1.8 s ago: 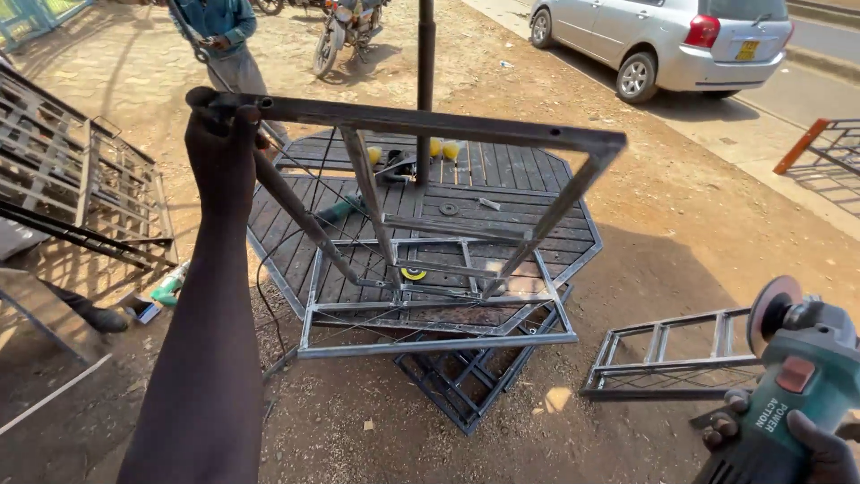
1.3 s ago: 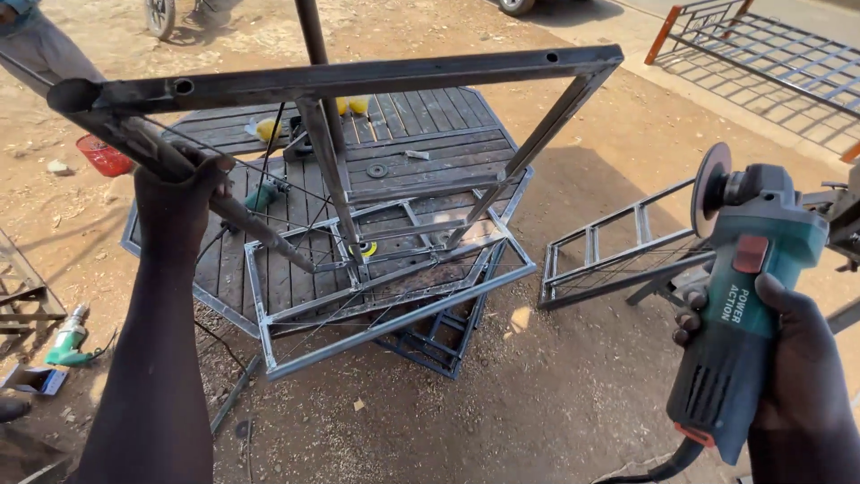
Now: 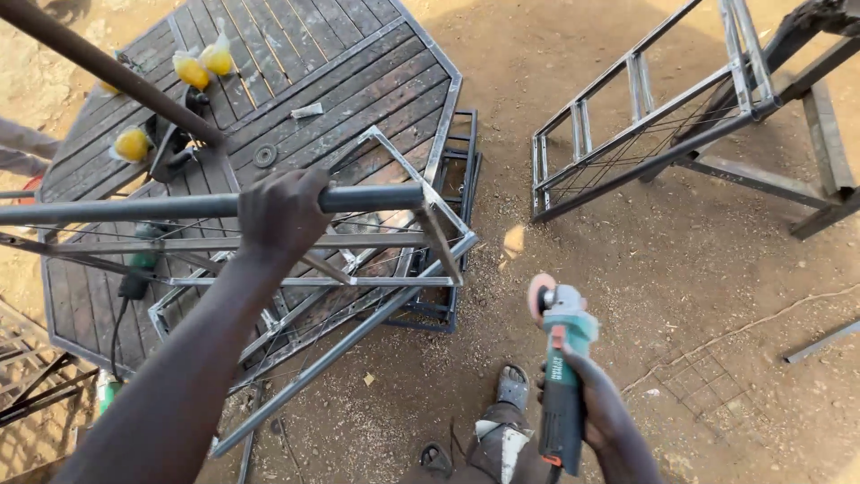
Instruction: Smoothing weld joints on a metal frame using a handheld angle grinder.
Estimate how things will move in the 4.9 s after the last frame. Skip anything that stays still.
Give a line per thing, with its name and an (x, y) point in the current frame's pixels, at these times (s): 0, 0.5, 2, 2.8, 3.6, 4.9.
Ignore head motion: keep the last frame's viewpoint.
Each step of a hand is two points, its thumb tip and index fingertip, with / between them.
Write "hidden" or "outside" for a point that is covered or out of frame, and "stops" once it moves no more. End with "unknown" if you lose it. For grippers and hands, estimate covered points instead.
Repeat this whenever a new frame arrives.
teal angle grinder with pink disc: (563, 363) (519, 329) (506, 321) (499, 288) (507, 268) (517, 278)
welded metal frame with round tube: (222, 242) (285, 212) (276, 216) (248, 214) (246, 208) (243, 215)
left hand: (333, 177)/(320, 193) (357, 196)/(339, 195) (348, 204)/(324, 214) (352, 202)/(325, 211) (355, 199)/(324, 210) (349, 202)/(324, 214)
right hand: (562, 348)/(546, 358) (510, 325)/(513, 326) (490, 334)/(496, 319) (480, 308)/(490, 291) (486, 285)/(495, 268) (501, 297)/(500, 269)

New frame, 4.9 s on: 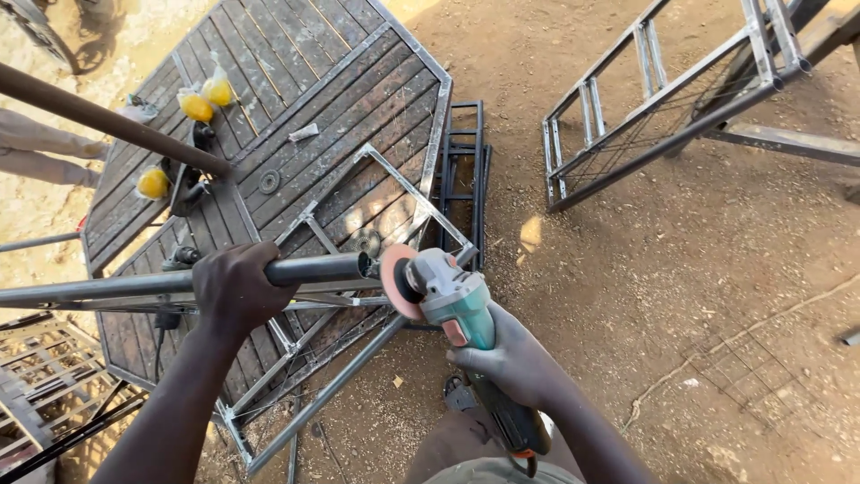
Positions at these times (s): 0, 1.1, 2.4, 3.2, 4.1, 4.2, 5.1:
teal angle grinder with pink disc: (466, 329) (447, 347) (386, 330) (445, 350) (484, 323) (488, 321) (432, 318)
welded metal frame with round tube: (181, 298) (176, 306) (197, 301) (232, 295) (211, 299) (213, 299) (170, 304)
left hand: (295, 261)/(271, 278) (296, 263)/(272, 280) (301, 226)/(281, 231) (292, 231)/(274, 227) (296, 260)/(272, 256) (297, 264)/(269, 257) (294, 251)/(275, 266)
right hand: (448, 355)/(450, 319) (421, 370)/(437, 332) (349, 337)/(388, 310) (428, 343)/(443, 341) (468, 330)/(477, 320) (473, 327)/(482, 319) (430, 358)/(449, 323)

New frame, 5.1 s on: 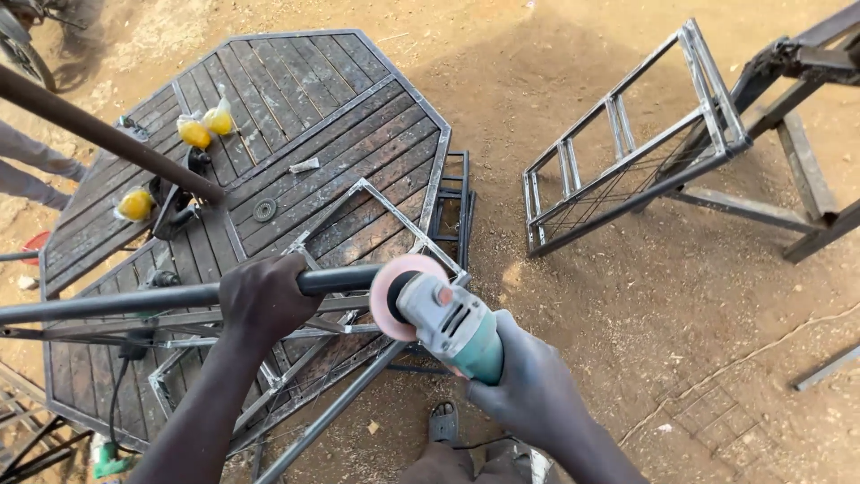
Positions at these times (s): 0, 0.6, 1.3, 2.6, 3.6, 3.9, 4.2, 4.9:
teal angle grinder with pink disc: (464, 343) (491, 339) (505, 354) (515, 314) (513, 344) (511, 365) (526, 374) (445, 374)
welded metal frame with round tube: (188, 323) (181, 318) (178, 327) (157, 369) (157, 362) (159, 354) (192, 335) (142, 374)
left hand: (318, 274)/(296, 289) (319, 250)/(305, 264) (315, 261)/(303, 282) (312, 299)/(303, 311) (317, 294)/(303, 305) (326, 291)/(304, 291) (201, 319)/(176, 315) (180, 315)/(161, 311)
right hand: (463, 382)/(480, 348) (475, 373)/(506, 354) (490, 388)/(499, 352) (519, 340)/(512, 328) (510, 374)/(514, 348) (501, 389)/(504, 366) (517, 404)/(528, 393) (434, 397)/(448, 385)

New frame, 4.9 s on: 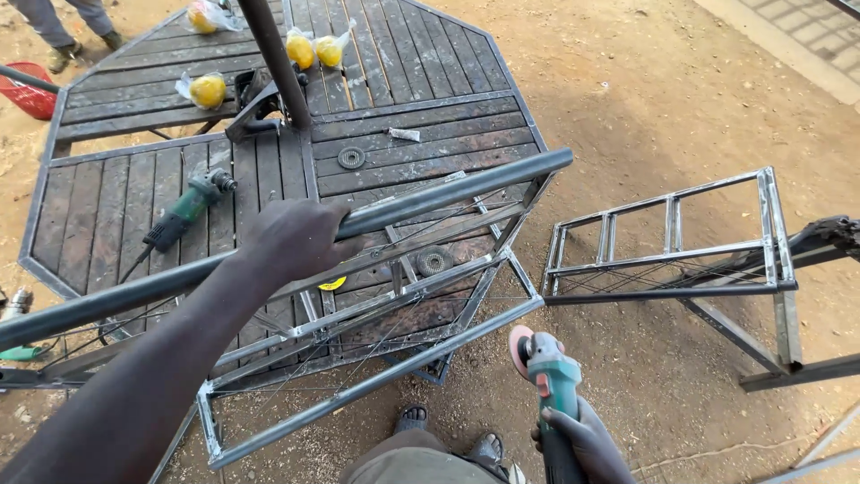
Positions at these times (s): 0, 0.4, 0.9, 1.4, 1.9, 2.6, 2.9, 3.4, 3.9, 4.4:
teal angle grinder with pink disc: (554, 393) (511, 359) (487, 296) (482, 295) (479, 290) stops
welded metal frame with round tube: (302, 285) (311, 269) (375, 241) (383, 229) (381, 231) (378, 231) (378, 232) (381, 232) stops
left hand: (365, 243)/(338, 229) (362, 210)/(328, 219) (501, 198)/(458, 193) (487, 187)/(450, 178) (485, 182)/(449, 174) (487, 183)/(449, 173) (488, 186)/(450, 174) stops
right hand: (544, 411)/(548, 403) (497, 372)/(511, 357) (471, 303)/(488, 296) (468, 301)/(480, 302) (462, 293)/(476, 294) (466, 292)/(481, 291) (468, 293)/(484, 292) (464, 293)/(478, 294) (466, 290)/(480, 295) (470, 284)/(482, 291)

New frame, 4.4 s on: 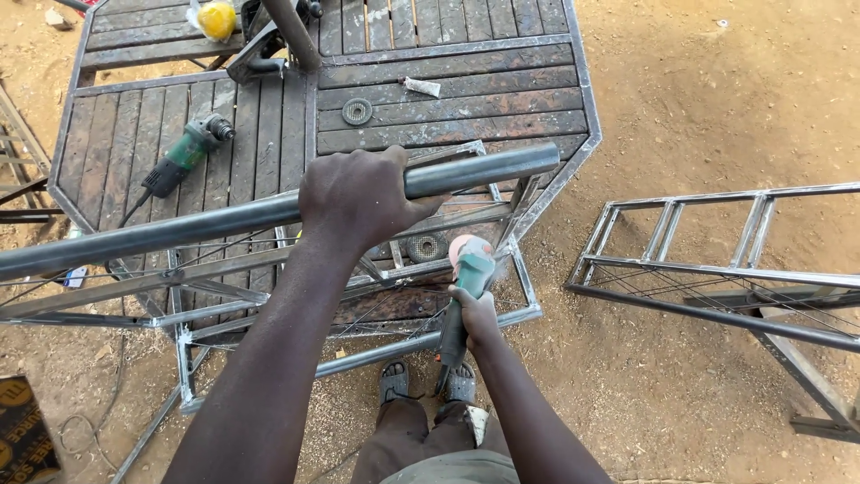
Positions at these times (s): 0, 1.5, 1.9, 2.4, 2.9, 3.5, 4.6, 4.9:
teal angle grinder with pink disc: (466, 293) (414, 305) (414, 306) (420, 300) (418, 297) stops
welded metal frame with round tube: (285, 255) (234, 262) (233, 267) (238, 260) (241, 253) (236, 251) stops
left hand: (442, 205)/(396, 181) (441, 205)/(403, 181) (439, 200)/(403, 177) (454, 179)/(408, 166) (458, 172)/(408, 164) (432, 173)/(397, 149) (436, 181)/(396, 158) (437, 185)/(396, 169)
right hand: (449, 287)/(465, 293) (399, 324)/(422, 301) (402, 324)/(421, 301) (400, 316)/(423, 295) (395, 306)/(419, 287) (403, 326)/(420, 294) (402, 316)/(421, 290) (401, 318)/(419, 293)

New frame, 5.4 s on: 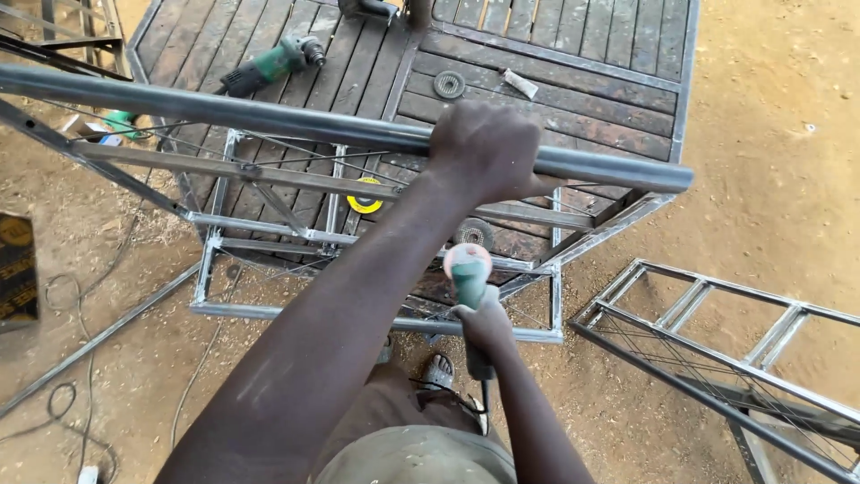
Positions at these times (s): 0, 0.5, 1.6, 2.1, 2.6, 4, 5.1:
teal angle grinder with pink disc: (472, 298) (485, 320) (444, 303) (433, 289) (432, 291) (445, 315) (401, 289)
welded metal frame with round tube: (329, 184) (325, 191) (413, 207) (414, 195) (411, 194) (378, 205) (334, 188)
left hand: (556, 193)/(515, 150) (545, 201)/(511, 159) (426, 195)/(387, 160) (438, 166)/(390, 135) (442, 166)/(383, 134) (443, 163)/(391, 142) (427, 154)/(403, 135)
right hand: (454, 310)/(479, 298) (464, 313)/(480, 313) (427, 311)/(448, 301) (417, 295)/(429, 289) (416, 294)/(429, 294) (428, 327)/(447, 320) (377, 289)/(408, 295)

